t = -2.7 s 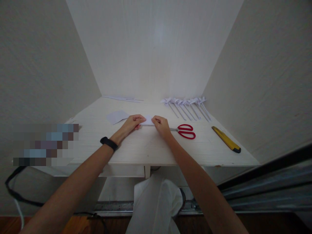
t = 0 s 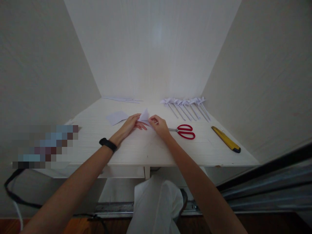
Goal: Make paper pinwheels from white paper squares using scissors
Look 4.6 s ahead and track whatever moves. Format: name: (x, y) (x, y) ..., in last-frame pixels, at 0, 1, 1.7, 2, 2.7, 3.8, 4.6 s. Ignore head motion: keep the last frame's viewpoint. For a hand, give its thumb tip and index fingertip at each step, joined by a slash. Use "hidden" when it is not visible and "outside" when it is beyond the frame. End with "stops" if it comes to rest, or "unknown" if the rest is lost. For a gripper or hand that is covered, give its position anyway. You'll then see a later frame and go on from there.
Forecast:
creased white paper square: (145, 118) (144, 121) (145, 121) (146, 120) (148, 116) (139, 209) (106, 204)
red-handled scissors: (180, 131) (180, 131) (180, 131) (180, 131) (180, 131) (182, 135) (209, 175)
left hand: (143, 115)/(146, 118) (143, 119)/(144, 119) (143, 119)/(144, 118) (142, 117)/(145, 117) (141, 114)/(143, 114) (106, 221)/outside unknown
right hand: (147, 120)/(148, 120) (150, 118)/(149, 118) (149, 118)/(149, 118) (151, 117)/(151, 117) (154, 113)/(152, 113) (186, 139)/(187, 134) (198, 177)/(195, 184)

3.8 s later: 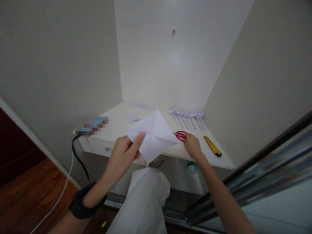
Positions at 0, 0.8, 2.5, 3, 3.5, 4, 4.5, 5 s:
creased white paper square: (153, 135) (145, 130) (148, 124) (148, 124) (147, 125) (147, 126) (153, 131) (152, 130)
red-handled scissors: (178, 135) (184, 146) (148, 167) (148, 167) (148, 168) (148, 168) (149, 164) (150, 163)
left hand: (144, 133)/(140, 153) (133, 133)/(130, 150) (133, 131)/(129, 149) (134, 131)/(130, 148) (135, 132)/(130, 150) (134, 132)/(129, 149) (138, 136)/(133, 154) (138, 138)/(132, 156)
right hand: (181, 138)/(182, 135) (178, 145)/(177, 153) (150, 168)/(140, 177) (148, 168)/(140, 181) (148, 169)/(140, 180) (146, 169)/(141, 183) (148, 164)/(140, 173) (148, 161)/(139, 173)

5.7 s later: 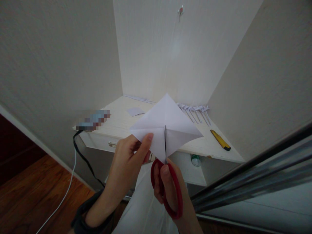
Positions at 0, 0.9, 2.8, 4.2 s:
creased white paper square: (166, 125) (160, 156) (163, 141) (164, 143)
red-handled scissors: (165, 164) (189, 155) (168, 186) (168, 184)
left hand: (150, 135)/(145, 156) (152, 147)/(148, 151) (155, 149)/(147, 167) (157, 151)/(148, 168)
right hand: (161, 162)/(153, 173) (169, 162)/(175, 160) (180, 199)/(159, 203) (182, 195)/(158, 198)

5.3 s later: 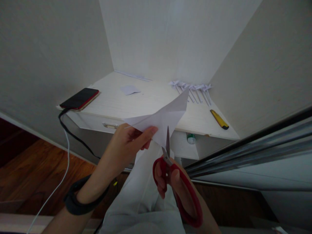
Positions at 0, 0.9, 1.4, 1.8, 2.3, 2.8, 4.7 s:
creased white paper square: (164, 119) (170, 125) (167, 122) (166, 122) (167, 131) (155, 121) (166, 119)
red-handled scissors: (168, 162) (170, 160) (168, 156) (167, 156) (164, 166) (177, 165) hidden
left hand: (155, 128)/(144, 148) (157, 134)/(147, 152) (156, 133)/(148, 150) (156, 132)/(147, 149) (155, 128)/(148, 140) (146, 129)/(138, 136) (154, 137)/(150, 149)
right hand: (170, 166)/(156, 180) (171, 161)/(157, 168) (168, 162)/(160, 170) (162, 161)/(159, 172) (162, 174)/(156, 180) (178, 177)/(171, 176) unknown

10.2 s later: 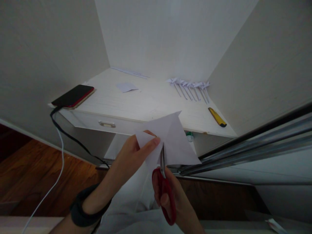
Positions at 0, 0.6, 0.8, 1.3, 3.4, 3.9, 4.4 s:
creased white paper square: (165, 138) (156, 140) (159, 141) (160, 135) (160, 129) (161, 130) (164, 132)
red-handled scissors: (163, 176) (195, 179) (200, 160) (196, 160) hidden (167, 167) (168, 166)
left hand: (156, 139)/(159, 146) (153, 136)/(152, 135) (158, 142)/(150, 144) (159, 152)/(157, 149) (157, 144)/(149, 157) (158, 145)/(149, 158) (161, 148)/(150, 160)
right hand: (162, 197)/(153, 181) (182, 195)/(180, 184) (174, 165)/(185, 162) (171, 156)/(180, 156) unknown

